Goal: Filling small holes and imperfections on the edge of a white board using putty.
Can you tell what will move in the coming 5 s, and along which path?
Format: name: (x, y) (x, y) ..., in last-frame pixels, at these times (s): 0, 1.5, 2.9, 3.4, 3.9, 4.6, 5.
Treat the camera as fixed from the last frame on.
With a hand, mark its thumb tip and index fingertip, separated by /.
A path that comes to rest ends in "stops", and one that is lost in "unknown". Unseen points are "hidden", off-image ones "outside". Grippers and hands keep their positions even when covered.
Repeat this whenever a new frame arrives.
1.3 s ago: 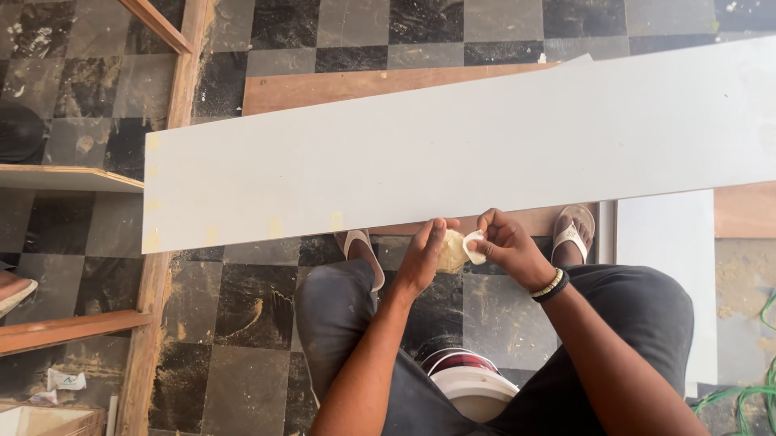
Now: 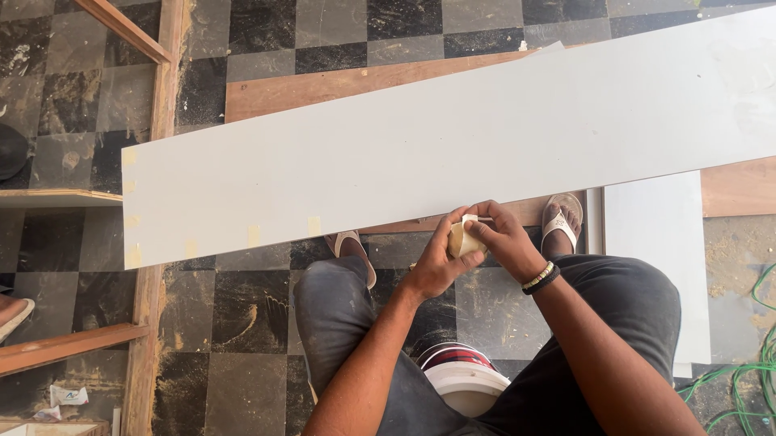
cream ball of masking tape: (461, 241) (471, 246) (457, 236) (452, 228) (445, 224) (442, 229) (441, 236)
left hand: (479, 256)/(466, 211) (494, 271)/(484, 210) (466, 240)/(453, 200) (447, 224)/(456, 211) (432, 222)/(444, 207) (433, 215)/(444, 210) (441, 228)/(446, 202)
right hand: (469, 226)/(467, 217) (480, 218)/(464, 217) (473, 220)/(457, 211) (481, 214)/(458, 208) (465, 226)/(451, 217) (451, 243)/(450, 217) (456, 244)/(447, 228)

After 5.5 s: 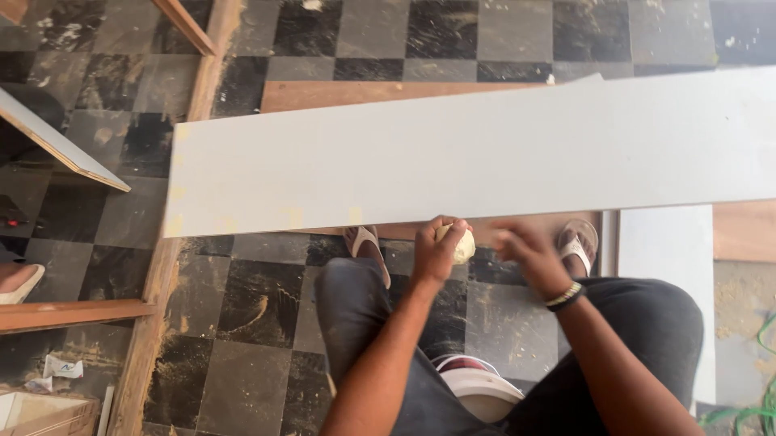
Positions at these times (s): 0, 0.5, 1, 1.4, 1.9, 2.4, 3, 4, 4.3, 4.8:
cream ball of masking tape: (457, 245) (459, 252) (460, 260) (461, 265) (433, 252) (468, 283) (459, 314) (441, 246) (438, 239) (443, 245)
strip of masking tape: (355, 216) (355, 216) (355, 216) (354, 212) hidden hidden hidden (473, 226) (453, 222) (453, 230)
left hand: (472, 228)/(474, 234) (437, 216)/(434, 213) (458, 221)/(447, 215) (441, 227)/(427, 219) (431, 223)/(417, 212) (470, 253)/(467, 249) (488, 303)/(471, 300) (444, 245)/(442, 224) (460, 260)/(442, 211) (464, 262)/(450, 216)
right hand: (502, 240)/(490, 230) (383, 221)/(378, 201) (376, 229)/(367, 206) (373, 220)/(374, 206) (375, 205)/(385, 207) (393, 255)/(391, 230) (461, 269)/(463, 267) (472, 232)/(468, 237) (463, 232)/(469, 245) (458, 241)/(462, 238)

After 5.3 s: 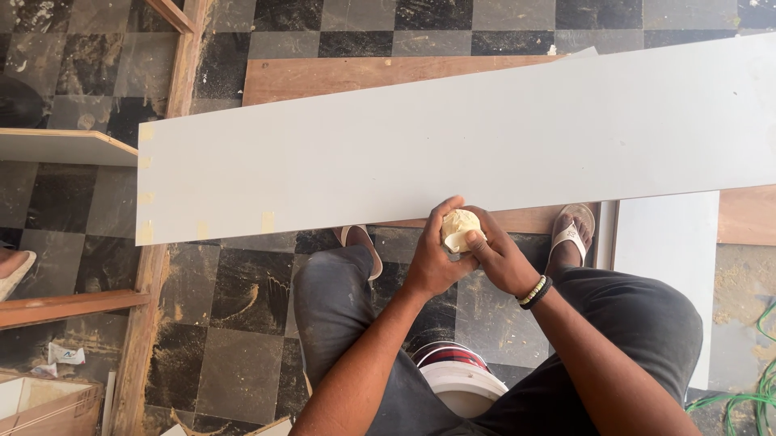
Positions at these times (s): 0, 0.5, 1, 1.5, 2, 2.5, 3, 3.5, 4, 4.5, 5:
cream ball of masking tape: (461, 229) (465, 226) (484, 224) (476, 222) (469, 226) (468, 221) (470, 215) (388, 212) (281, 204) (277, 217) (276, 220)
left hand: (483, 256)/(456, 197) (478, 235)/(459, 196) (473, 224)/(479, 200) (485, 228)/(479, 199) (439, 209)/(469, 204) (449, 210)/(470, 203) (470, 244)/(451, 198) (406, 212)/(394, 196) (251, 202)/(259, 190) (247, 209)/(256, 201) (245, 218)/(254, 208)
right hand: (469, 232)/(458, 210) (487, 219)/(463, 204) (513, 209)/(481, 207) (512, 207)/(480, 204) (500, 208)/(471, 205) (486, 206)/(464, 209) (499, 200)/(461, 219) (489, 214)/(439, 225) (407, 249)/(404, 251) (331, 229)/(318, 196) (325, 225)/(329, 209)

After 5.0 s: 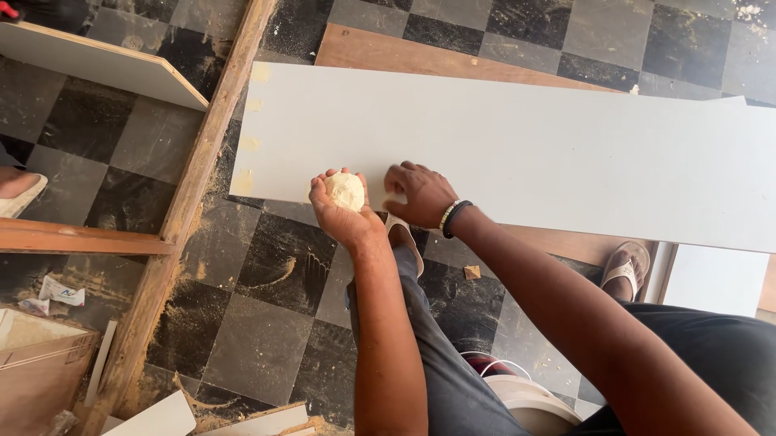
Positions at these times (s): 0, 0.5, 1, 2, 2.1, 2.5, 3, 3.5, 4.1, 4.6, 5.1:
cream ball of masking tape: (344, 193) (344, 192) (370, 186) (561, 213) (562, 215) (563, 220) (567, 218) (578, 219) (578, 222) (582, 227) (582, 233)
strip of masking tape: (393, 197) (428, 248) (451, 281) (710, 233) (715, 233) (734, 229) (710, 229) (714, 223) (716, 220) (712, 216) (706, 213)
left hand: (315, 183)/(323, 175) (315, 187)/(322, 176) (345, 171)/(355, 162) (574, 205)/(565, 192) (575, 210)/(565, 194) (574, 209)/(572, 204) (589, 221)/(573, 201) (604, 250)/(585, 201) (602, 255)/(589, 205) (602, 256)/(597, 213) (601, 264)/(600, 214)
right hand: (387, 208)/(393, 192) (390, 232)/(389, 228) (453, 285)/(460, 274) (594, 250)/(605, 227) (590, 252)/(595, 243) (598, 247)/(593, 237) (596, 242)/(587, 230) (598, 239)/(595, 233) (598, 237)/(595, 234) (597, 235)/(598, 232) (600, 227)/(599, 222)

